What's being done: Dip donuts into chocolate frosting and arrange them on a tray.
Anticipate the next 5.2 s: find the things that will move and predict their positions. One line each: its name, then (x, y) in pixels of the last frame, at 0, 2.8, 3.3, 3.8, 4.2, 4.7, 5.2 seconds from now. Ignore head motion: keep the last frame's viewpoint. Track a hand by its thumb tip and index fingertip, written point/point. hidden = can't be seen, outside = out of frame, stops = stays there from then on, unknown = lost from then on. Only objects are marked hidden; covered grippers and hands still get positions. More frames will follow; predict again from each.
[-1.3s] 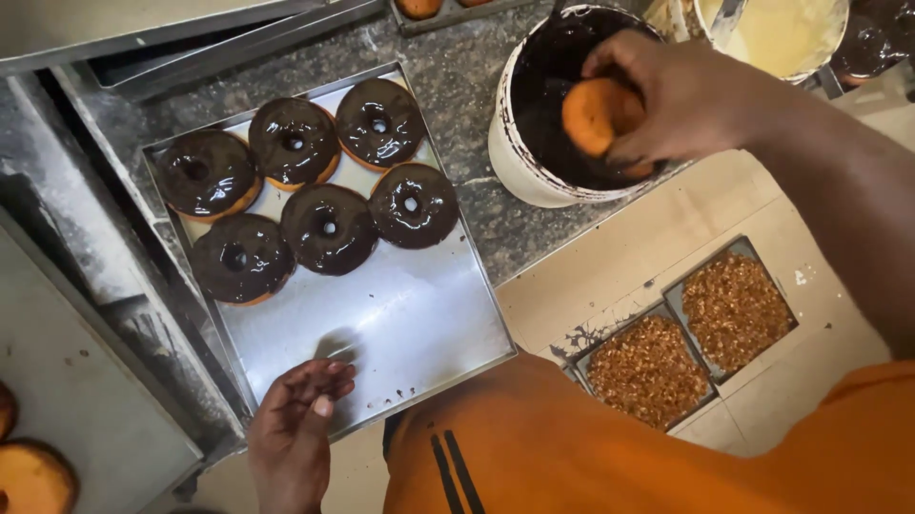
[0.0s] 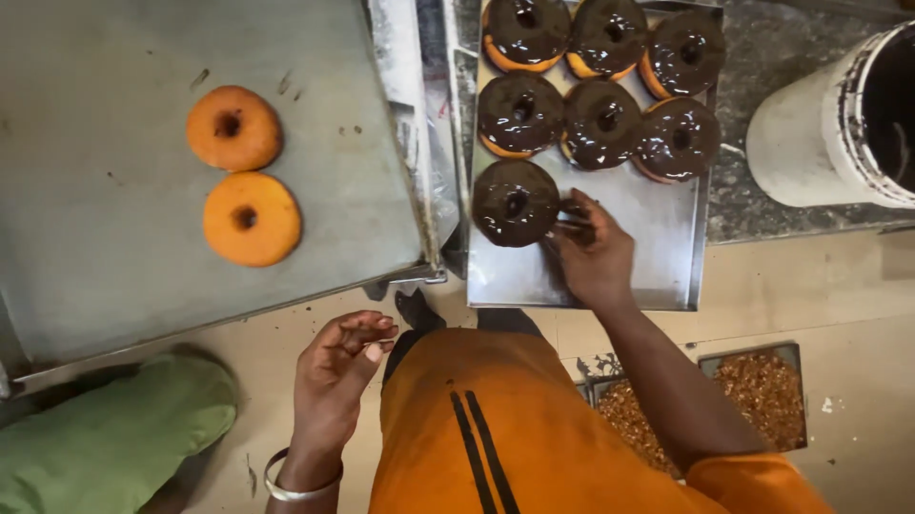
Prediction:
ring donut: hidden (644, 114) (601, 169) (620, 170) (642, 188) (665, 159) (380, 202)
ring donut: hidden hidden hidden hidden (176, 291) (188, 299) (190, 315)
right hand: (553, 235)/(571, 190) (629, 150)/(677, 104) (597, 198)/(638, 139) (605, 222)/(660, 148) (639, 224)/(686, 141) (756, 239)/(749, 169) (461, 266)/(481, 200)

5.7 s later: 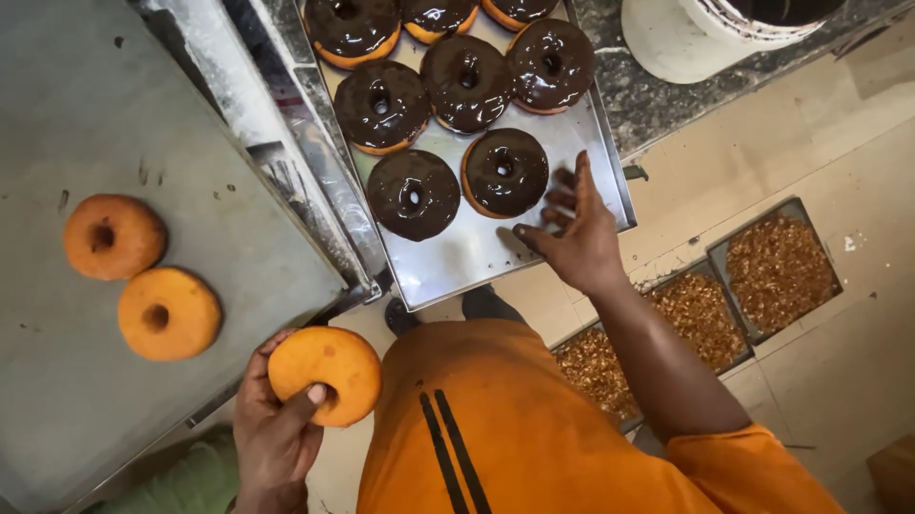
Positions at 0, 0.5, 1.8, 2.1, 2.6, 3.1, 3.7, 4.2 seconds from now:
ring donut: (325, 376) (434, 312) (657, 90) (658, 108) (722, 85) (839, 56) (768, 107) (589, 192)
left hand: (320, 386)/(293, 335) (433, 327)/(403, 265) (415, 350)/(411, 319) (411, 349)/(407, 317) (405, 348)/(404, 317) (399, 352)/(396, 323) (412, 350)/(408, 319) (422, 351)/(420, 321)
right hand: (518, 232)/(583, 150) (549, 268)/(552, 204) (663, 117)/(697, 50) (679, 98)/(703, 68) (732, 121)/(762, 16) (899, 59)/(856, 37) (837, 167)/(835, 68) (619, 219)/(639, 159)

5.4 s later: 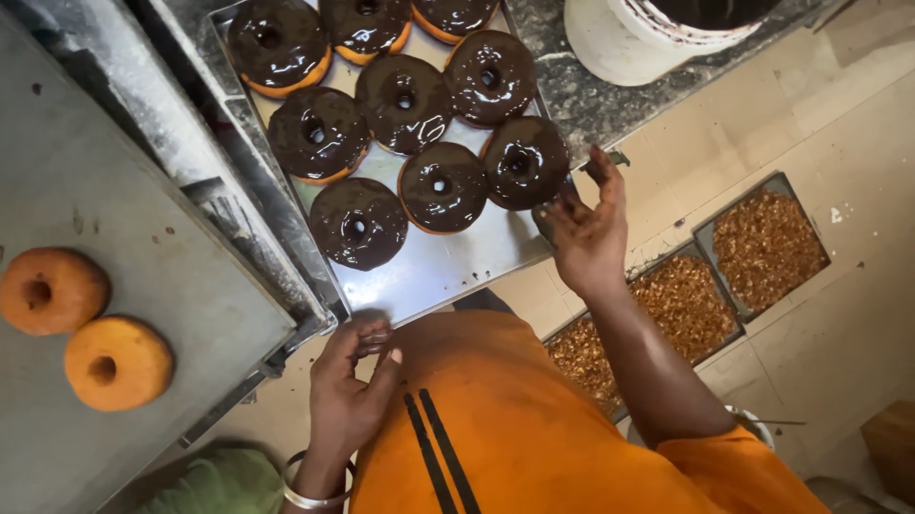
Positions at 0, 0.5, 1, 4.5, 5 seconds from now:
ring donut: hidden hidden outside (556, 54) (601, 38)
left hand: (393, 351)/(385, 322) (286, 412)/(264, 388) outside (105, 352)/(106, 305) (113, 357)/(112, 307)
right hand: (550, 214)/(596, 151) (551, 203)/(582, 135) (38, 335)/outside (551, 121)/(576, 1) (601, 84)/outside

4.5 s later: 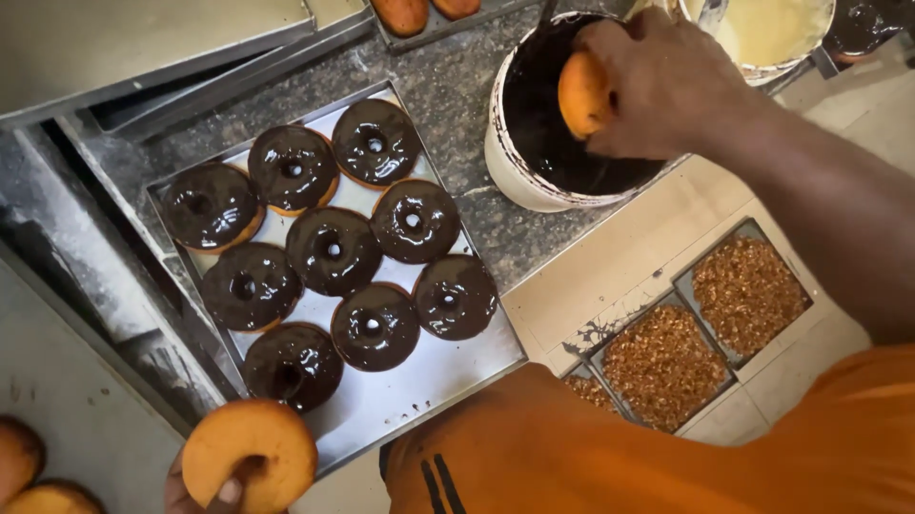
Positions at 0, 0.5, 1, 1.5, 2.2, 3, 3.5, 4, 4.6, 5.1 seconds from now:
ring donut: (586, 94) (625, 72) (632, 130) (398, 430) (379, 421) (351, 435) (363, 408) (356, 496) stops
ring donut: (249, 457) (256, 460) (275, 500) outside outside (400, 461) (405, 466) (435, 433) (580, 97) (528, 150)
left hand: (233, 471)/(220, 426) (240, 475)/(225, 427) outside/(236, 471) outside outside/(291, 510) (400, 470)/(361, 401) (407, 473)/(371, 401) (419, 468)/(396, 402) (412, 495)/(399, 449) outside/(369, 477)
right hand: (590, 150)/(584, 48) (629, 107)/(609, 26) (722, 144)/(665, 54) (482, 363)/(430, 314) (457, 401)/(456, 330) (422, 393)/(441, 307) (440, 392)/(444, 295) (481, 436)/(453, 379) (587, 150)/(594, 89) (544, 178)/(552, 116)

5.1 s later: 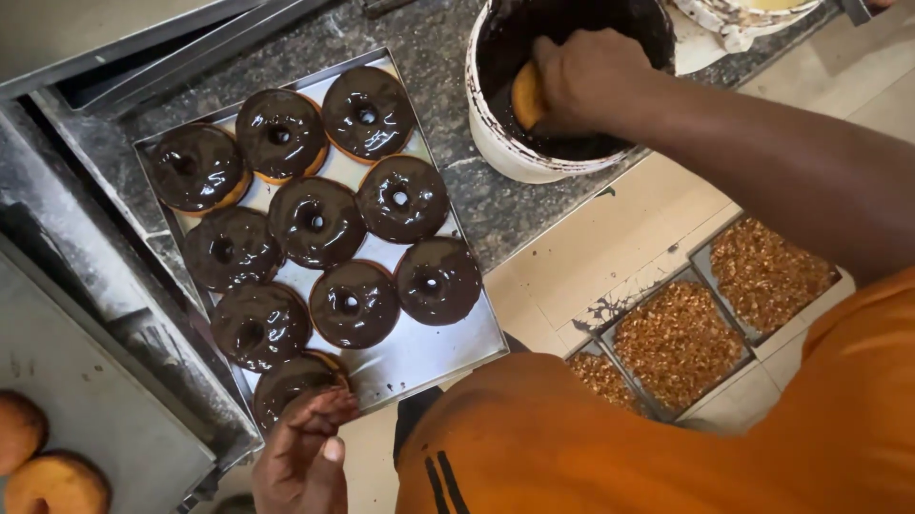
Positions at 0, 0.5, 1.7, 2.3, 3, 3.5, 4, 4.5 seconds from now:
ring donut: (529, 96) (538, 115) (594, 84) (617, 48) (639, 73) (689, 102) (539, 310) (492, 284)
left hand: (333, 436)/(324, 399) (325, 436)/(321, 397) (312, 433)/(311, 398) (312, 427)/(311, 395) (308, 425)/(306, 396) (329, 433)/(324, 400) (374, 455)/(367, 422) (440, 425)/(432, 397)
right hand: (540, 127)/(558, 63) (547, 142)/(555, 68) (607, 101)/(590, 14) (627, 102)/(623, 2) (653, 77)/outside (755, 133)/(711, 98) (609, 321)/(559, 242) (529, 308)/(534, 250)

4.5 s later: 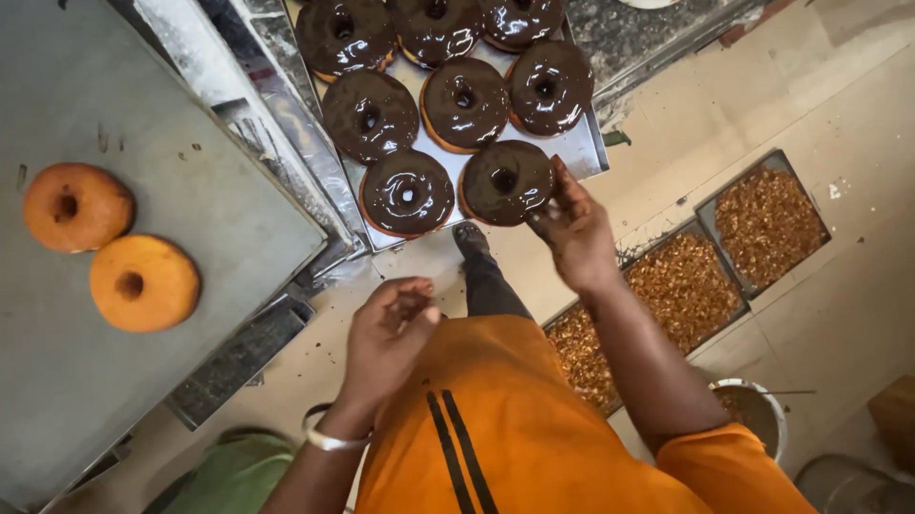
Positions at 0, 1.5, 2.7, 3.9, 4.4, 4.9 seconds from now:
ring donut: (506, 183) (360, 313) stops
ring donut: (143, 283) (143, 283) (35, 297) (565, 79) (559, 88) (560, 98)
left hand: (434, 312)/(429, 285) (430, 282)/(417, 255) (258, 396)/(251, 378) (343, 381)/(336, 376) (317, 381)/(329, 375) (321, 385)/(326, 378)
right hand: (539, 217)/(554, 160) (538, 213)/(564, 159) (116, 273)/(115, 214) (570, 111)/(583, 75) (553, 124)/(594, 59) (569, 130)/(593, 47)

